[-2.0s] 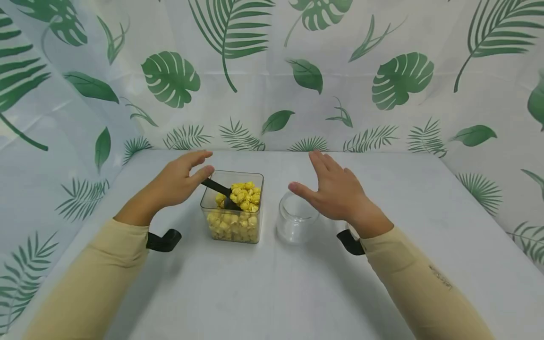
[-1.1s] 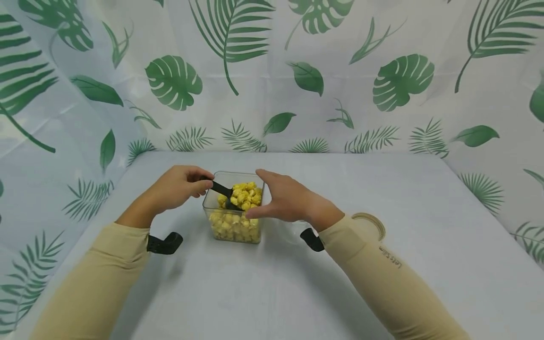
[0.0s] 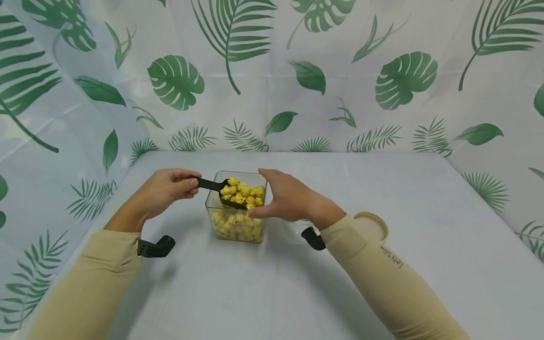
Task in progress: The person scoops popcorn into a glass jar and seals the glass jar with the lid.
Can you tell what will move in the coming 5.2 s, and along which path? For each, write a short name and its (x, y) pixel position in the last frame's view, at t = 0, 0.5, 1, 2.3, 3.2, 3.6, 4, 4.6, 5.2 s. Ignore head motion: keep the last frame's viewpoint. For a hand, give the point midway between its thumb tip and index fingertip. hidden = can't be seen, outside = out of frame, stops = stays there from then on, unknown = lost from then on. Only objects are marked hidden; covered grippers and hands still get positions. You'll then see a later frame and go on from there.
black plastic scoop: (222, 187) (215, 186) (227, 188) (234, 178) (272, 172) (282, 176) (288, 179) (290, 178) (280, 181)
round clear glass jar: (298, 226) (298, 226) (298, 226) (303, 219) (318, 213) stops
left hand: (209, 179) (205, 181) (213, 182) (218, 171) (257, 164) (269, 165) (277, 165) (279, 165) (264, 169)

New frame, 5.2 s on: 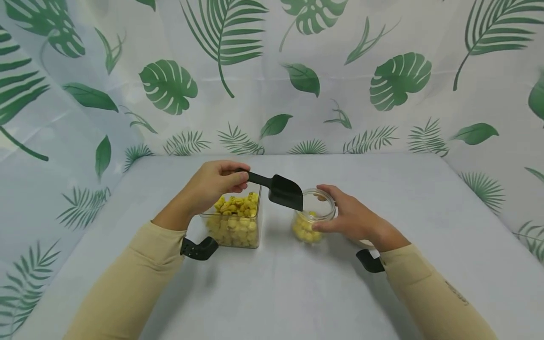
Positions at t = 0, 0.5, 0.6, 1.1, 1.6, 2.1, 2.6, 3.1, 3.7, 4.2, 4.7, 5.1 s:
black plastic scoop: (274, 185) (235, 176) (225, 174) (210, 180) (225, 185) (230, 193) (233, 194) (231, 195) (226, 186) (226, 187) (223, 186) (222, 184)
left hand: (257, 173) (216, 164) (207, 163) (204, 163) (226, 168) (226, 179) (228, 180) (224, 179) (215, 177) (215, 177) (210, 178) (210, 177)
right hand: (322, 205) (325, 204) (323, 199) (268, 190) (255, 196) unknown

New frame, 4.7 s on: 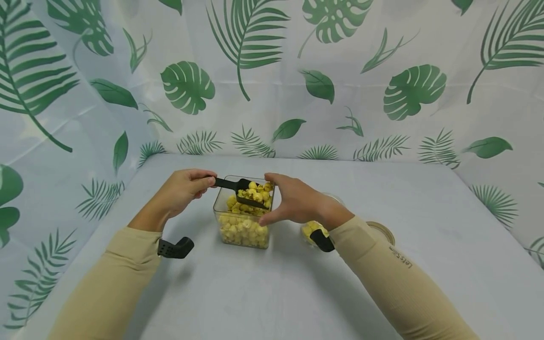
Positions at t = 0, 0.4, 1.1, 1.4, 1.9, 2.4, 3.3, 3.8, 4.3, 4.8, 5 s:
left hand: (225, 177) (225, 177) (227, 179) (223, 179) (224, 178) (225, 181) (219, 181) (220, 182) (214, 180) (217, 174) (222, 172)

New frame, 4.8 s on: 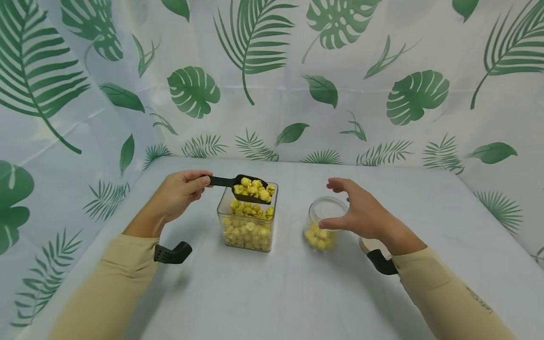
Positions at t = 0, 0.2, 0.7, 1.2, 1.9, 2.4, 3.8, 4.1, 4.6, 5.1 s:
black plastic scoop: (233, 183) (240, 182) (259, 177) (278, 175) (298, 186) (301, 188) (251, 173) (235, 173) (228, 187) (232, 190)
left hand: (221, 176) (226, 175) (245, 170) (265, 166) (287, 172) (292, 173) (238, 157) (224, 155) (228, 163) (235, 167)
right hand: (329, 202) (337, 208) (337, 211) (336, 211) (337, 211) (338, 212) (331, 198) (308, 196) (276, 200) (275, 199)

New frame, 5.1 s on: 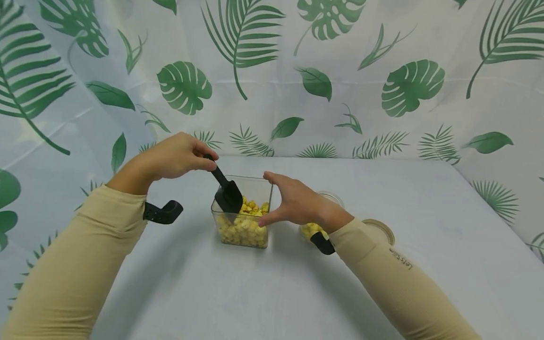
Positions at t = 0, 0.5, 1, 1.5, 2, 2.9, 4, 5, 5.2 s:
black plastic scoop: (225, 188) (240, 202) (240, 202) (243, 206) (239, 203) (240, 195) (233, 189) (228, 183) (234, 180)
left hand: (228, 164) (242, 184) (238, 186) (238, 188) (231, 188) (231, 183) (220, 183) (214, 177) (219, 174)

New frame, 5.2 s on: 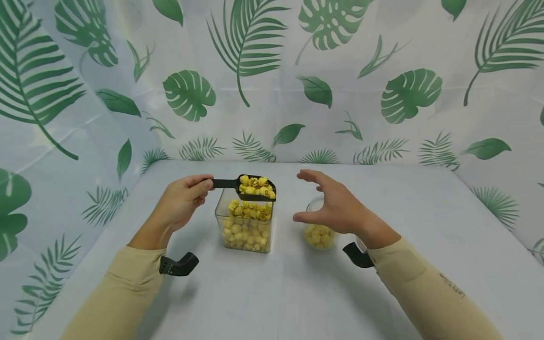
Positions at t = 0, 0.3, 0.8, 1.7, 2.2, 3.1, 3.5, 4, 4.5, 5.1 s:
black plastic scoop: (237, 184) (255, 181) (281, 181) (297, 188) (296, 186) (243, 171) (225, 175) (226, 184) (238, 192) (244, 204)
left hand: (222, 178) (239, 175) (267, 172) (289, 173) (286, 171) (230, 153) (215, 153) (224, 163) (243, 172) (244, 185)
right hand: (304, 194) (326, 203) (332, 211) (332, 211) (332, 211) (321, 198) (282, 195) (271, 200) stops

